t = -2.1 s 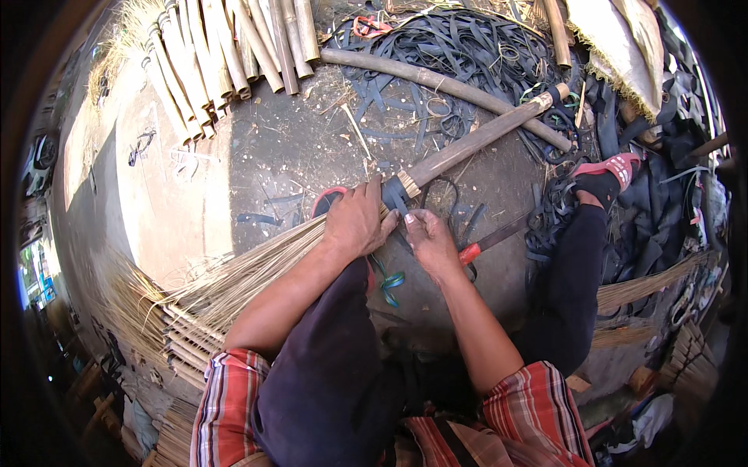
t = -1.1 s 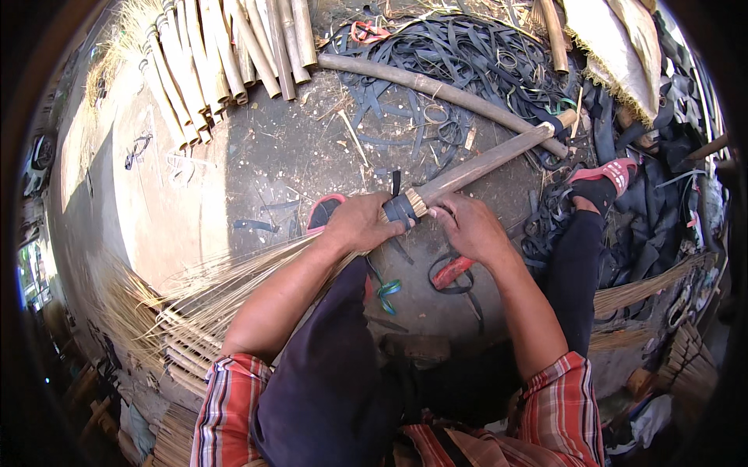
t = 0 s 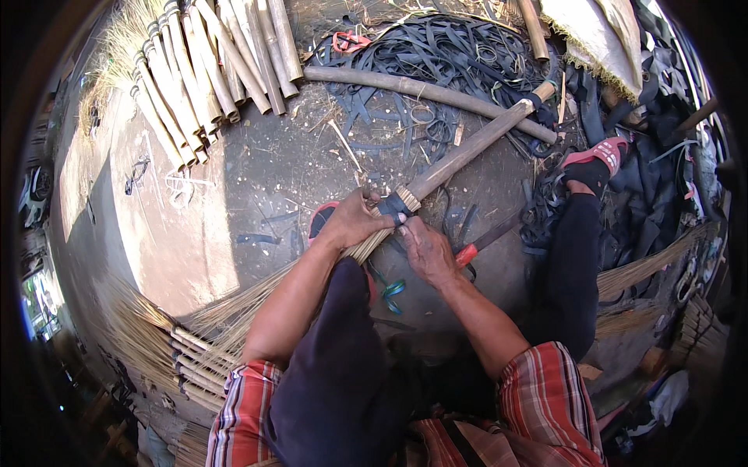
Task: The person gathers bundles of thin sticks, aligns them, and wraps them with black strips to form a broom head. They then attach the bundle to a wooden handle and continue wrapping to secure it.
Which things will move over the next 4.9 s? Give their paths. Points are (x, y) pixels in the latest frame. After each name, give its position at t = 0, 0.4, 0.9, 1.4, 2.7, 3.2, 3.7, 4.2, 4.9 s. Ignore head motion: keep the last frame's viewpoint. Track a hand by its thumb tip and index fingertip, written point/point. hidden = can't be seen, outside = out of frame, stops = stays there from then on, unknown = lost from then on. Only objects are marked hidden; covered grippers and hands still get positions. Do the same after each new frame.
stick broom with wooden handle: (392, 207) (387, 203) (391, 207) (390, 199) (386, 202) (382, 202) (379, 196) (381, 202) (381, 204)
red-handled knife: (482, 243) (482, 243) (482, 243) (486, 241) (447, 223) (449, 213) (444, 211) (442, 210) (424, 220)
black rubber strip: (392, 207) (387, 203) (391, 207) (390, 199) (386, 202) (382, 202) (379, 196) (381, 202) (381, 204)
left hand: (399, 221)/(375, 199) (397, 218)/(372, 201) (399, 227)/(380, 198) (392, 226)/(373, 186) (380, 226)/(362, 192) (372, 222)/(357, 191) (369, 216)/(356, 188) (380, 224)/(362, 191) (393, 221)/(368, 189)
right hand: (402, 231)/(408, 227) (397, 228)/(407, 218) (426, 227)/(445, 215) (462, 243)/(472, 243) (440, 247)/(448, 243) (433, 245)/(440, 242) stops

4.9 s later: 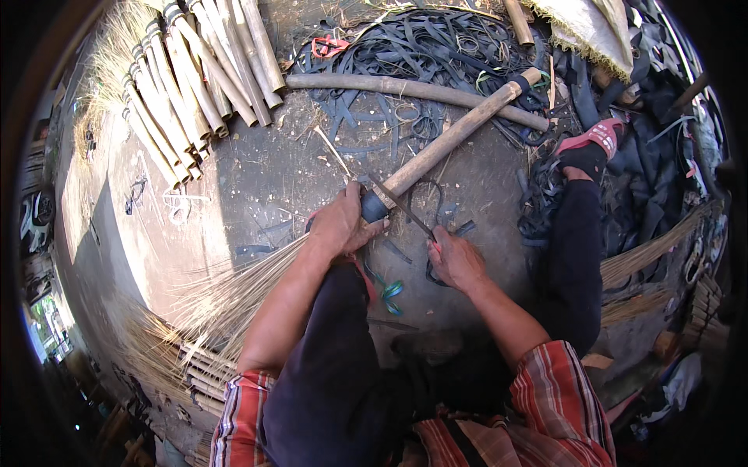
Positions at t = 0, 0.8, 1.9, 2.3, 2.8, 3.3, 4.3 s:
stick broom with wooden handle: (372, 207) (369, 206) (375, 206) (377, 210) (381, 210) (396, 223) (383, 210)
red-handled knife: (415, 219) (429, 210) (412, 218) (446, 207) (460, 208) stops
black rubber strip: (372, 207) (369, 206) (373, 207) (377, 210) (381, 210) (400, 219) (388, 208)
left hand: (385, 223)/(359, 192) (385, 224)/(365, 199) (386, 219)/(364, 190) (376, 244)/(349, 201) (366, 251)/(351, 217) (374, 257)/(362, 226) (361, 260)/(368, 229)
right hand: (430, 244)/(438, 240) (432, 241)/(438, 236) (429, 243)/(437, 237) (439, 222)/(454, 211) (381, 233)/(387, 243) (392, 148)/(400, 154) (466, 253)/(463, 247)

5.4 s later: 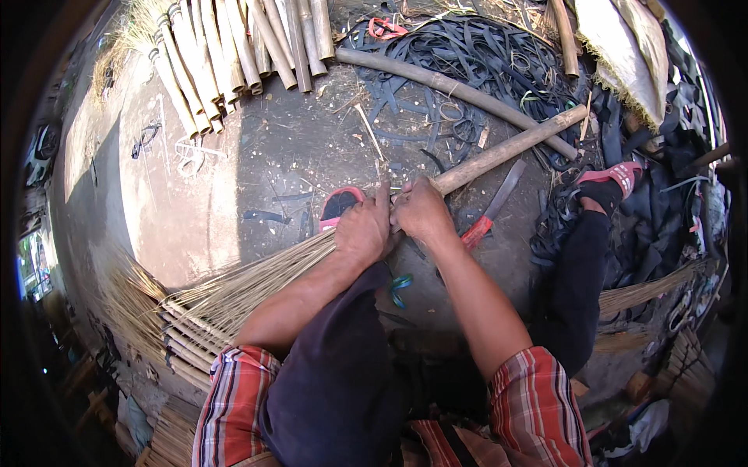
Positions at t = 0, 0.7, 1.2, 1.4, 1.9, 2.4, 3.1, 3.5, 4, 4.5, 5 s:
stick broom with wooden handle: (403, 203) (433, 225) (435, 246) (416, 199) (409, 199) (409, 200) (409, 198) (434, 248) (414, 200) (408, 201) (412, 197)
black rubber strip: hidden (447, 220) (448, 244) (429, 196) (424, 193) (426, 193) (424, 190) (455, 242) (429, 190) stops
black rubber strip: (394, 204) (406, 236) (390, 208) (434, 231) (400, 197) (404, 209) (410, 228) (411, 255) (402, 207) (382, 182) (401, 212)
left hand: (392, 228)/(380, 190) (406, 268)/(408, 234) (402, 282)/(411, 251) (390, 239)/(382, 205) (389, 222)/(374, 205) (396, 231)/(375, 175) (392, 232)/(383, 205) (398, 290)/(408, 262) (398, 232)/(387, 199) (395, 231)/(382, 206) (393, 226)/(385, 196)
right hand: (402, 198)/(410, 189) (422, 231)/(422, 227) (407, 209)/(405, 199) (428, 225)/(431, 223) (405, 217)/(401, 224) (414, 223)/(407, 235) (436, 272)/(430, 273) (423, 234)/(423, 224) (428, 213)/(439, 214) (400, 196)/(396, 208) (412, 229)/(410, 241)

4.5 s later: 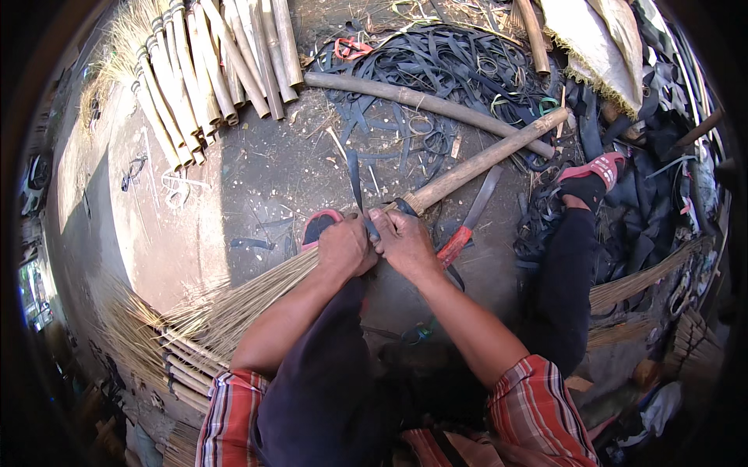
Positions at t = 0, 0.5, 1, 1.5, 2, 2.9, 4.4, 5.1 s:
stick broom with wooden handle: (386, 218) (390, 214) (393, 230) (396, 221) (394, 219) (389, 207) (374, 192) (377, 196)
black rubber strip: (404, 207) (404, 206) (409, 218) (413, 212) (410, 211) (405, 200) (389, 182) (393, 185)
black rubber strip: (360, 201) (380, 229) (379, 240) (385, 228) (382, 226) (380, 225) (325, 137) hidden
black rubber strip: hidden hidden hidden hidden hidden hidden (426, 283) (381, 231)
left hand: (376, 249)/(361, 225) (373, 244)/(363, 215) (376, 263)/(378, 252) (373, 260)/(366, 222) (376, 255)/(362, 207) (373, 237)/(353, 211) (365, 223)/(341, 198) (368, 224)/(347, 199)
right hand: (375, 216)/(374, 227) (388, 247)/(389, 259) (393, 254)/(384, 246) (392, 240)/(385, 240) (386, 235)/(385, 241) (388, 247)/(382, 264) (416, 292)/(422, 282) (386, 261)/(388, 256)

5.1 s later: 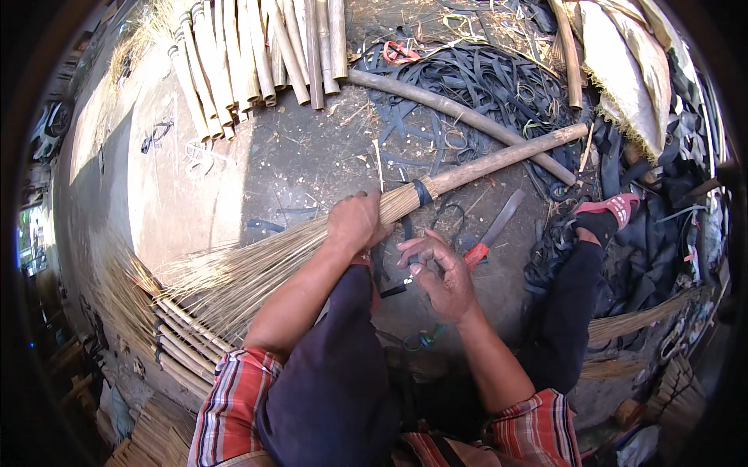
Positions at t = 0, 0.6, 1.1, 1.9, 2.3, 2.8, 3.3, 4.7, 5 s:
stick broom with wooden handle: (403, 201) (402, 206) (410, 201) (416, 216) (418, 218) (414, 208) (413, 215) (415, 221) (416, 225)
black rubber strip: (421, 193) (424, 190) (428, 194) (433, 205) (436, 210) (431, 201) (429, 209) (433, 218) (434, 223)
black rubber strip: (408, 235) (392, 202) (409, 235) (397, 211) (405, 223) (405, 224) (402, 226) (413, 239) (413, 239)
left hand: (391, 226)/(373, 199) (386, 223)/(377, 180) (390, 234)/(382, 204) (398, 247)/(383, 217) (398, 247)/(387, 218) (399, 232)/(382, 194) (396, 239)/(382, 211) (399, 236)/(391, 202) (400, 239)/(386, 214)
right hand: (409, 264)/(410, 260) (400, 206)/(405, 200) (429, 275)/(428, 280) (412, 208)/(415, 215) (414, 228)/(403, 237) (416, 249)/(409, 260) (413, 243)/(403, 263) (424, 273)/(416, 287) (422, 262)/(414, 280)

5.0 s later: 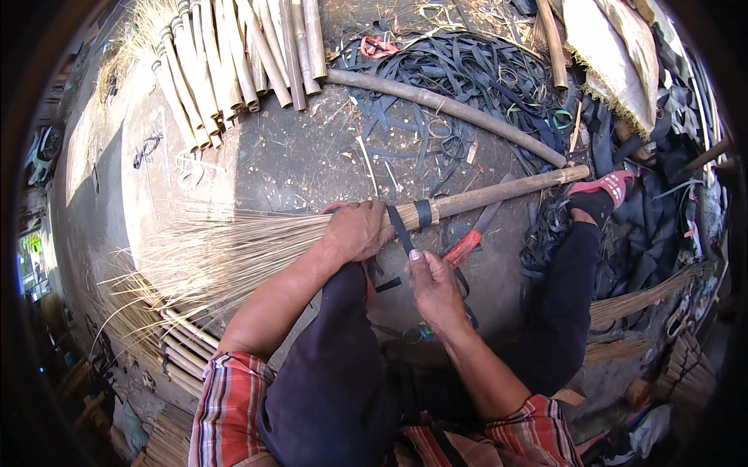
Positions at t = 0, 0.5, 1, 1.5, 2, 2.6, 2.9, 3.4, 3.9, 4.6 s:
stick broom with wooden handle: (406, 217) (405, 215) (419, 245) (413, 221) (406, 220) (405, 213) stops
black rubber strip: (423, 214) (422, 210) (441, 237) (433, 214) (427, 209) (422, 204) stops
black rubber strip: (401, 231) (398, 257) (394, 254) (397, 220) (397, 230) (393, 222) (392, 221) stops
left hand: (390, 232)/(375, 208) (389, 225)/(377, 204) (405, 264)/(399, 241) (399, 250)/(390, 220) (395, 247)/(381, 220) (396, 237)/(375, 210) (396, 231)/(378, 206) (396, 229)/(385, 205) (397, 230)/(382, 204) (393, 240)/(375, 207)
right hand: (411, 254)/(406, 272) (410, 320)/(411, 327) (425, 253)/(429, 247) (419, 250)/(421, 237) (400, 216)/(405, 214) (409, 230)/(407, 228) (402, 234)/(407, 232) (405, 235)/(413, 231) (396, 240)/(407, 233) (421, 235)/(426, 215)

